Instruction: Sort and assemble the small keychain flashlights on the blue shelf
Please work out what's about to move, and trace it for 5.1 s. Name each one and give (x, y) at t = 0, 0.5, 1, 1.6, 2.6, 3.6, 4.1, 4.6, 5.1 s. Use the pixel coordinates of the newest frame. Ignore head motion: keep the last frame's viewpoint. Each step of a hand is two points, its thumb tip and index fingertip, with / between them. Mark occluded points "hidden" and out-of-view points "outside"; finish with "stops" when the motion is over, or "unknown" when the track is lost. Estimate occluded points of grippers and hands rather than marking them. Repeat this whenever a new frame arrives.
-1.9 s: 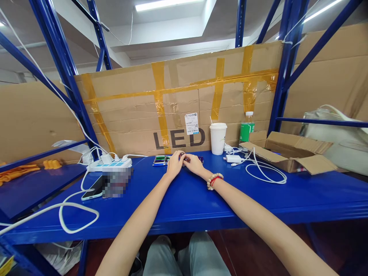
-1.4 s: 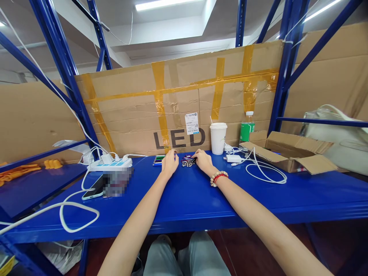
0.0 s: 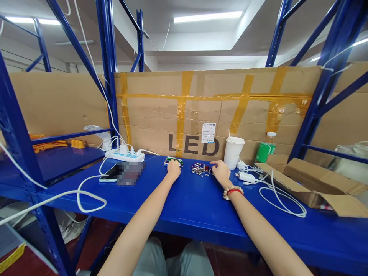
blue keychain flashlight: hidden hidden (188, 167) (191, 175) (192, 173) (194, 166) (194, 167) (194, 164) (196, 161)
left hand: (180, 168)/(178, 165) (187, 171)/(185, 172) (193, 166)/(191, 168) (192, 164)/(191, 169) (195, 159)/(194, 165) (193, 159)/(188, 167) (193, 161)/(188, 169) (195, 159)/(189, 168) (196, 157)/(195, 166)
right hand: (216, 166)/(210, 164) (198, 167)/(192, 168) (198, 167)/(192, 166) (194, 165)/(191, 163) (194, 164)/(194, 163) (191, 166)/(189, 164) (191, 169)/(190, 171) (193, 165)/(192, 170) (198, 159)/(194, 160)

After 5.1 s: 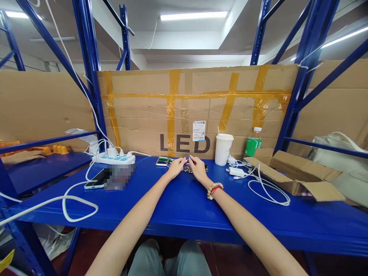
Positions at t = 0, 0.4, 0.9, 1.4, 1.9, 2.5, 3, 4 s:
blue keychain flashlight: (187, 159) (188, 162) (179, 161) (178, 161) (184, 162) (197, 165) (200, 160) (206, 167)
left hand: (187, 156)/(186, 165) (189, 159)/(186, 171) (181, 156)/(182, 164) (182, 160)/(180, 160) (187, 161)/(185, 161) (194, 171)/(193, 175) (191, 168)/(192, 171) (167, 165)/(167, 164)
right hand: (189, 158)/(185, 159) (192, 157)/(187, 158) (192, 163)/(188, 160) (196, 168)/(197, 172) (185, 167)/(186, 163) (197, 166)/(195, 163) (201, 161)/(196, 159) (212, 167)/(206, 164)

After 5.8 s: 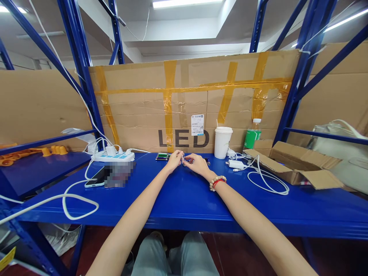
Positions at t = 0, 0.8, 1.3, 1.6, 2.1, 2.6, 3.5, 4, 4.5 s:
right hand: (184, 161)/(184, 160) (186, 159)/(186, 159) (187, 156)/(186, 160) (186, 154)/(185, 159) (186, 155)/(185, 156) (185, 158)/(183, 157) (185, 160)/(184, 162) (188, 154)/(186, 157) (189, 153)/(185, 153)

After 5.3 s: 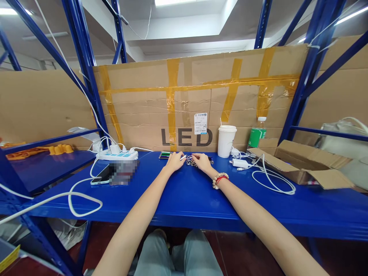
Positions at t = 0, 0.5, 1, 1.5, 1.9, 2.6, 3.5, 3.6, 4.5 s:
left hand: (186, 157)/(184, 159) (184, 156)/(184, 157) (189, 155)/(188, 155) (189, 153)/(192, 154) (190, 154)/(192, 158) (188, 155)/(188, 156) (189, 155)/(188, 158) (189, 155)/(188, 156) (183, 152)/(184, 149)
right hand: (193, 156)/(190, 156) (191, 157)/(187, 156) (189, 150)/(188, 153) (190, 149)/(189, 152) (192, 149)/(190, 151) (202, 155)/(200, 155) (198, 161)/(199, 162) (196, 160)/(197, 160) (198, 157)/(197, 157)

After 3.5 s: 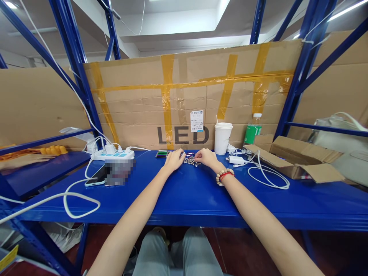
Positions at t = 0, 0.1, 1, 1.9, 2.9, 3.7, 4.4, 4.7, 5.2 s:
left hand: (186, 154)/(185, 156) (185, 153)/(184, 155) (180, 150)/(180, 148) (174, 156)/(176, 154) (167, 158)/(169, 157) (184, 151)/(188, 151) (182, 151)/(180, 158) (182, 150)/(180, 156) (182, 150)/(181, 153)

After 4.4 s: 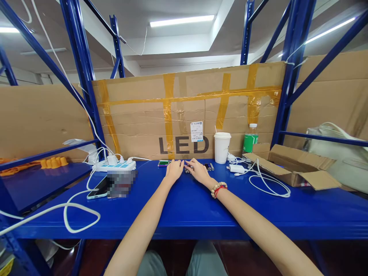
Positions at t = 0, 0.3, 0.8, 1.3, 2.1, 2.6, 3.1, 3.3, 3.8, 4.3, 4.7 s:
left hand: (184, 161)/(182, 167) (184, 160)/(182, 165) (185, 160)/(183, 163) (184, 161)/(183, 164) (184, 162)/(182, 166) (186, 164)/(184, 168) (185, 161)/(186, 166) (187, 161)/(188, 169) (186, 167)/(183, 177) (184, 163)/(182, 170) (185, 163)/(182, 168)
right hand: (186, 166)/(184, 162) (185, 166)/(182, 165) (185, 166)/(182, 163) (186, 164)/(183, 161) (184, 168)/(183, 169) (186, 170)/(186, 172) (188, 163)/(186, 165) (190, 161)/(186, 161) (193, 160)/(190, 158) (198, 163)/(194, 163) (193, 165)/(189, 162)

